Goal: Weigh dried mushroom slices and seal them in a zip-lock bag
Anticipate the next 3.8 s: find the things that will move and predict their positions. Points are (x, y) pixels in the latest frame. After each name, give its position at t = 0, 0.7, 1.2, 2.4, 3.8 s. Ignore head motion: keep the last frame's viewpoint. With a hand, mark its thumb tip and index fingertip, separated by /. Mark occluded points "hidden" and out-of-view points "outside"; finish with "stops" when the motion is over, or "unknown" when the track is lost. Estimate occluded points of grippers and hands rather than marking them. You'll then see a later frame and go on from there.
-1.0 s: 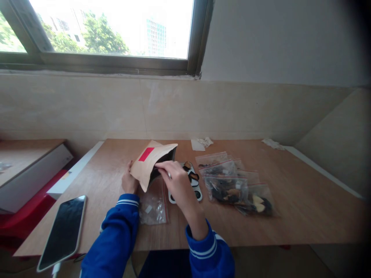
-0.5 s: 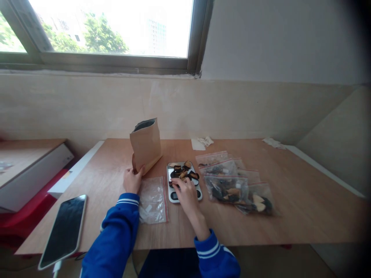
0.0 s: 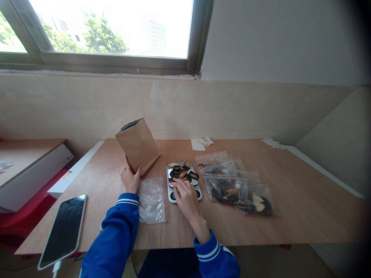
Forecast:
clear zip-lock bag: (153, 200) (153, 200) (154, 197) (160, 173) hidden
left hand: (141, 166)/(134, 167) (143, 167)/(126, 163) (166, 199)/(161, 202) (152, 169)/(155, 172) unknown
right hand: (176, 188)/(170, 185) (203, 201)/(195, 202) (201, 201)/(194, 204) (193, 175)/(191, 167) (171, 178)/(174, 167)

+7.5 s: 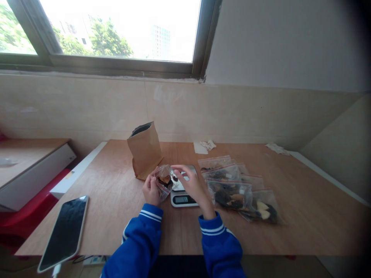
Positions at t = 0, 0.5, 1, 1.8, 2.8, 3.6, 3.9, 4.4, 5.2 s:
clear zip-lock bag: (163, 182) (163, 182) (162, 182) hidden (181, 200) (186, 205) (187, 204) (188, 206) (186, 207)
dried mushroom slices: (165, 181) (165, 181) (164, 180) hidden (180, 204) (186, 209) stops
right hand: (178, 170)/(172, 168) (177, 173)/(173, 170) (174, 177)/(173, 172) (176, 172)/(175, 167) (202, 194)/(191, 190) (203, 195)/(200, 195) (210, 194)/(203, 193) (210, 195)/(204, 194) (204, 196)/(202, 195)

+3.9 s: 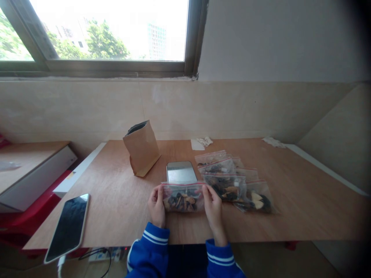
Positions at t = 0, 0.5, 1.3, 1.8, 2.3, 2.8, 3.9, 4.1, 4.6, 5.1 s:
left hand: (162, 188)/(165, 187) (162, 188)/(164, 189) (164, 190)/(165, 190) (168, 191)/(168, 190) (167, 191)/(167, 192) (170, 193)/(169, 191) (175, 196)/(174, 193) (174, 195)/(173, 193) (175, 196)/(174, 192) (179, 198)/(178, 197)
right hand: (204, 187)/(199, 187) (204, 188)/(199, 188) (199, 189)/(198, 189) (196, 190)/(194, 190) (195, 190)/(193, 190) (191, 192)/(190, 191) (188, 195)/(185, 195) (189, 195)/(186, 194) (188, 194)/(187, 195) (185, 197)/(183, 198)

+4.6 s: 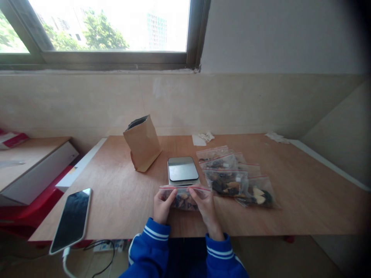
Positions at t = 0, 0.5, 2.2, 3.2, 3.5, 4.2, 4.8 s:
clear zip-lock bag: (184, 198) (184, 199) (184, 199) (223, 182) (219, 176) stops
dried mushroom slices: (184, 201) (184, 203) (186, 204) (218, 187) (216, 182) stops
filled zip-lock bag with pale slices: (257, 193) (257, 193) (257, 193) (253, 184) (250, 178) stops
filled zip-lock bag: (221, 164) (221, 164) (221, 164) (218, 158) (217, 154) stops
left hand: (176, 191)/(175, 187) (180, 193)/(179, 192) (155, 185)/(166, 183) (166, 185)/(174, 193) (160, 186)/(161, 184) (145, 163)/(142, 157) (143, 164)/(138, 159)
right hand: (189, 189)/(188, 190) (186, 192)/(184, 193) (202, 183)/(203, 176) (221, 174)/(220, 164) (223, 170)/(219, 161) stops

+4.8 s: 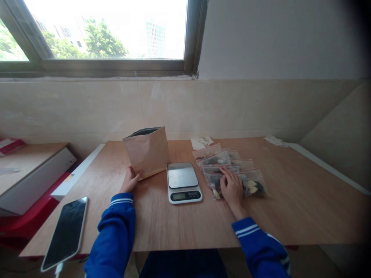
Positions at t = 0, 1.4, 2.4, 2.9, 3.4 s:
clear zip-lock bag: (218, 181) (219, 178) (156, 182) (170, 179) (159, 176)
dried mushroom slices: (216, 187) (218, 184) (191, 184) (172, 184) (157, 177)
left hand: (143, 171)/(137, 165) (145, 195)/(148, 194) (155, 182)/(162, 177) (150, 186)/(152, 198) (148, 175)/(161, 169)
right hand: (225, 178)/(220, 169) (228, 173)/(223, 169) (160, 186)/(158, 186) (182, 167)/(185, 171) (167, 168)/(170, 166)

